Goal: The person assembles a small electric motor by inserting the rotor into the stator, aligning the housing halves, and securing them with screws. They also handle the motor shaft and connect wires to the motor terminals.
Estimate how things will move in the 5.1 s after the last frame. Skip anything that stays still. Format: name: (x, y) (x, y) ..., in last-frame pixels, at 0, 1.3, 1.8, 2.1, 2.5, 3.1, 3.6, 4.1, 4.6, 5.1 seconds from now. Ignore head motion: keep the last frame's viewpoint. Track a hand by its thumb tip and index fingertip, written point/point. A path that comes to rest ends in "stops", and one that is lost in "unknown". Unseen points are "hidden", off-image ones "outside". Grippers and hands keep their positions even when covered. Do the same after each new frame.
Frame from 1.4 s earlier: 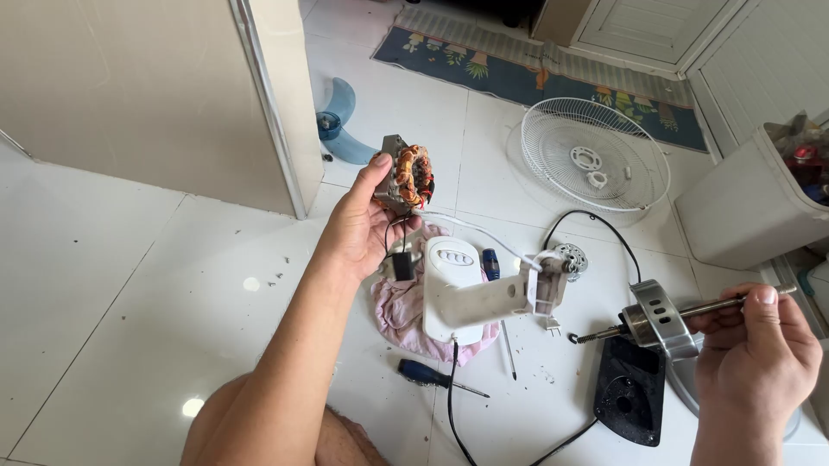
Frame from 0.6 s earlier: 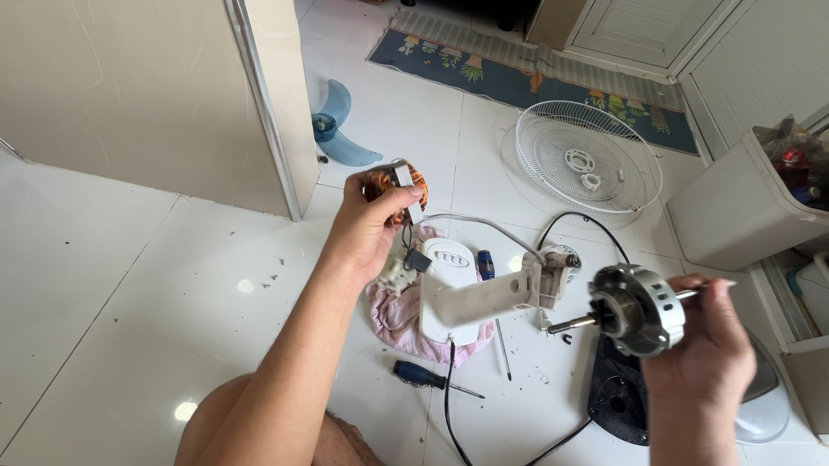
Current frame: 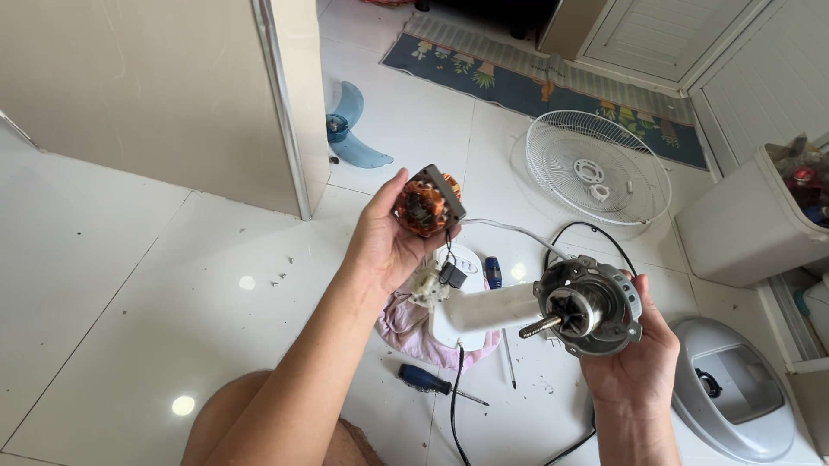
motor stator with copper windings: (429, 202) (428, 206) (426, 207) (419, 207) (430, 205) (430, 211) (440, 217) (449, 225) stops
rotor shaft with silver housing: (587, 307) (504, 223) (478, 217) (448, 218) (441, 218) (448, 218) (453, 224) (457, 220) (445, 208) (444, 210)
left hand: (399, 169)/(432, 184) (385, 174)/(410, 183) (383, 175)/(413, 180) (386, 180)/(414, 182) (405, 182)/(422, 183) (442, 207)/(441, 194) (434, 193)/(457, 191) (436, 195)/(463, 201) (421, 189)/(452, 191) (422, 186)/(451, 194)
right hand: (649, 283)/(627, 275) (608, 234)/(574, 229) (572, 228)/(553, 220) (508, 233)/(500, 228) (460, 241)/(459, 229) (456, 254)/(478, 204) (442, 268)/(467, 183) (460, 265)/(457, 180) (448, 250)/(458, 174) (441, 254)/(465, 180)

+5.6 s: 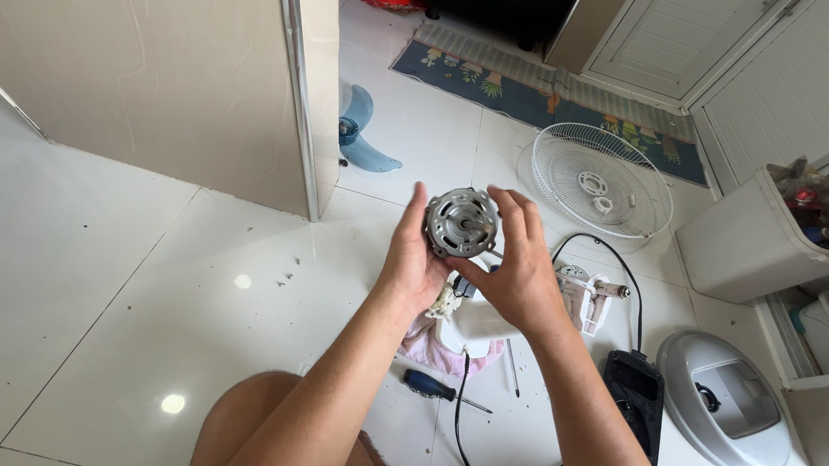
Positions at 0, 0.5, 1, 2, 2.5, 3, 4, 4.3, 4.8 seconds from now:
motor stator with copper windings: (456, 232) (484, 217) (485, 224) (489, 234) (485, 236) (488, 236) (492, 242) (491, 247) (497, 239)
rotor shaft with silver housing: (462, 223) (518, 202) (512, 195) (516, 218) (504, 222) (513, 222) (510, 228) (514, 231) (522, 216)
left hand: (415, 187)/(462, 198) (453, 208)/(462, 203) (484, 235)/(490, 206) (476, 227)/(501, 229) (479, 226)/(487, 220) (470, 221)/(493, 229) (483, 241)/(491, 228) (492, 256)/(489, 217) (488, 255)/(491, 217)
right hand: (450, 264)/(492, 186) (526, 224)/(526, 184) (539, 199)/(511, 200) (582, 162)/(563, 181) (572, 172)/(551, 187) (584, 176)/(563, 189) (587, 165)/(577, 176) (596, 170)/(584, 182) (529, 235)/(533, 197)

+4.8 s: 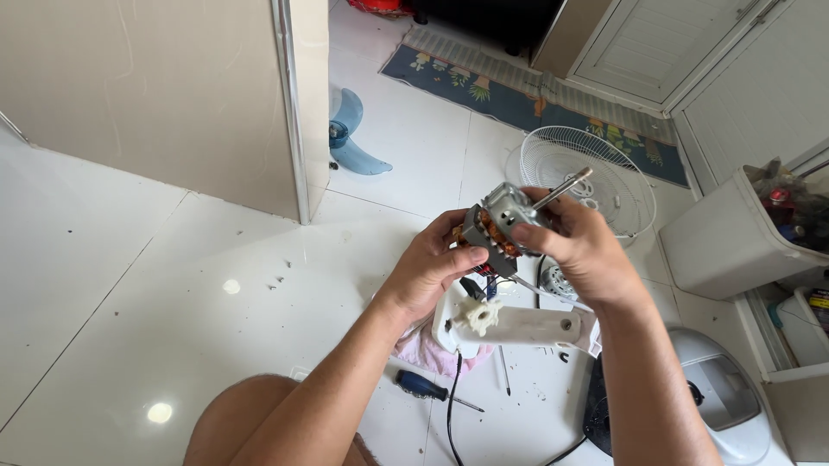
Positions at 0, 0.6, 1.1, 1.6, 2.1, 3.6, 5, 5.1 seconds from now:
motor stator with copper windings: (487, 237) (482, 242) (482, 246) (473, 240) (469, 235) (469, 235) (477, 224) (479, 223)
rotor shaft with silver housing: (512, 214) (500, 226) (505, 233) (496, 228) (489, 225) (469, 197) (448, 218) (445, 220)
left hand: (479, 253)/(481, 215) (475, 248)/(480, 215) (477, 263)/(483, 214) (468, 267)/(474, 204) (458, 263)/(467, 195) (438, 195)/(484, 207) (439, 195)/(481, 200) (443, 200)/(474, 198)
right hand: (519, 232)/(522, 195) (507, 248)/(499, 196) (513, 271)/(498, 194) (495, 275)/(512, 177) (483, 290)/(532, 187) (492, 240)/(480, 211) (472, 271)/(511, 193) (497, 256)/(524, 216)

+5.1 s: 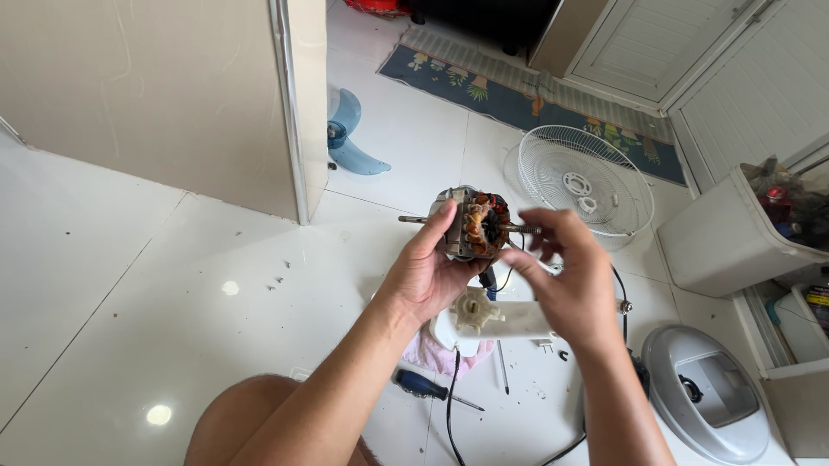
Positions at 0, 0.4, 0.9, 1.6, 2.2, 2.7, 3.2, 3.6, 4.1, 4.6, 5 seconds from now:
motor stator with copper windings: (481, 224) (483, 231) (485, 233) (490, 225) (487, 210) (528, 220) (560, 238) (564, 236) (555, 240) (558, 244) (563, 246)
rotor shaft with silver housing: (447, 221) (452, 225) (455, 225) (460, 220) (462, 211) (499, 219) (534, 226) (537, 227) (530, 231) (531, 238) (539, 240)
left hand: (445, 202)/(475, 199) (471, 221)/(485, 217) (477, 224)/(489, 213) (458, 204)/(491, 205) (459, 172)/(485, 191) (501, 175)/(527, 212) (526, 264)/(515, 201) (539, 255)/(514, 218) (527, 261)/(516, 225) (529, 273)/(519, 226) (534, 291)/(532, 200)
right hand: (499, 258)/(525, 217) (526, 238)/(531, 235) (525, 235)/(530, 264) (538, 226)/(538, 245) (532, 195)/(525, 220) (516, 257)/(528, 190) (548, 264)/(550, 207) (549, 264)/(552, 208) (541, 264)/(549, 211) (543, 273)/(548, 216) (550, 276)/(554, 215)

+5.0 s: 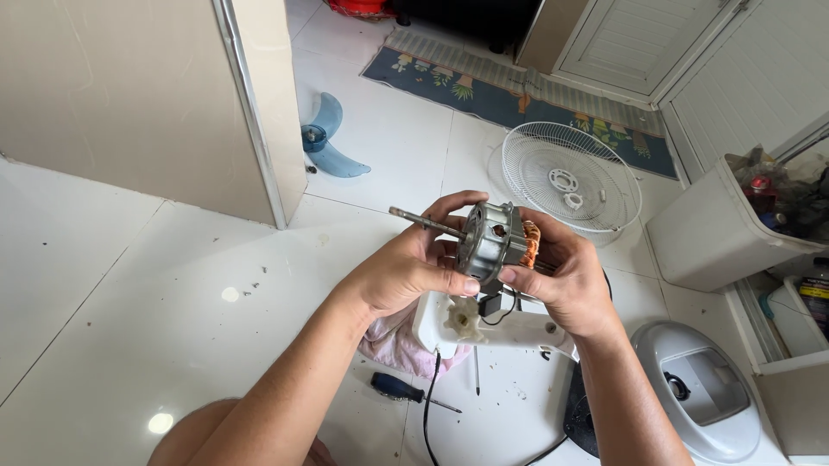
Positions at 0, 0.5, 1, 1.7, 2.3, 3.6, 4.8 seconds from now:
motor stator with copper windings: (519, 246) (517, 245) (518, 246) (519, 249) (524, 237) (455, 239) (459, 228)
rotor shaft with silver housing: (487, 241) (484, 238) (472, 228) (487, 238) (494, 230) (436, 215) (429, 213)
left hand: (478, 294)/(484, 199) (472, 272)/(479, 202) (462, 262)/(466, 191) (477, 278)/(477, 208) (481, 265)/(479, 206) (428, 214)/(461, 220) (436, 220)/(441, 204)
right hand: (503, 278)/(513, 214) (504, 268)/(505, 215) (518, 252)/(506, 222) (513, 259)/(507, 220) (515, 248)/(511, 216) (469, 258)/(489, 273) (477, 253)/(489, 257)

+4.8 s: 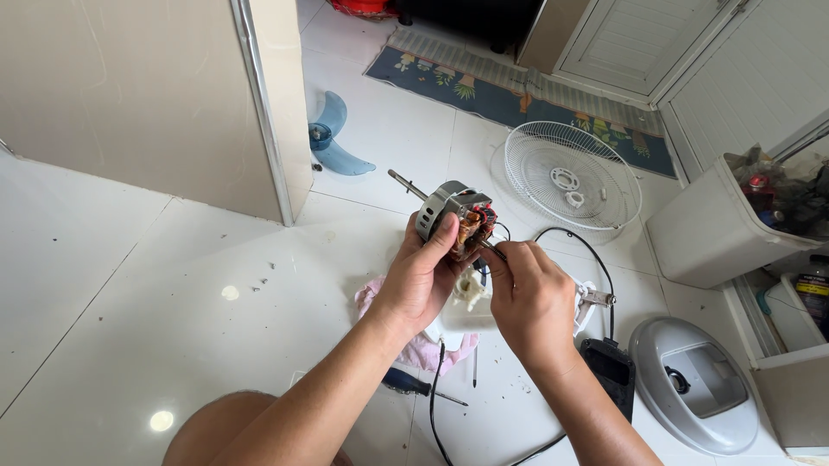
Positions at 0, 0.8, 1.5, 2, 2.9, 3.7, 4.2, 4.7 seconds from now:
left hand: (447, 218)/(450, 202) (467, 229)/(454, 207) (448, 215)/(460, 196) (449, 213)/(465, 199) (433, 208)/(468, 207) (449, 214)/(449, 204) (449, 216)/(447, 205) (445, 209)/(442, 202)
right hand: (487, 250)/(499, 254) (497, 247)/(494, 274) (488, 248)/(505, 254) (489, 250)/(505, 249) (488, 250)/(500, 238) (493, 243)/(498, 266) (489, 245)/(499, 269) (488, 246)/(499, 250)

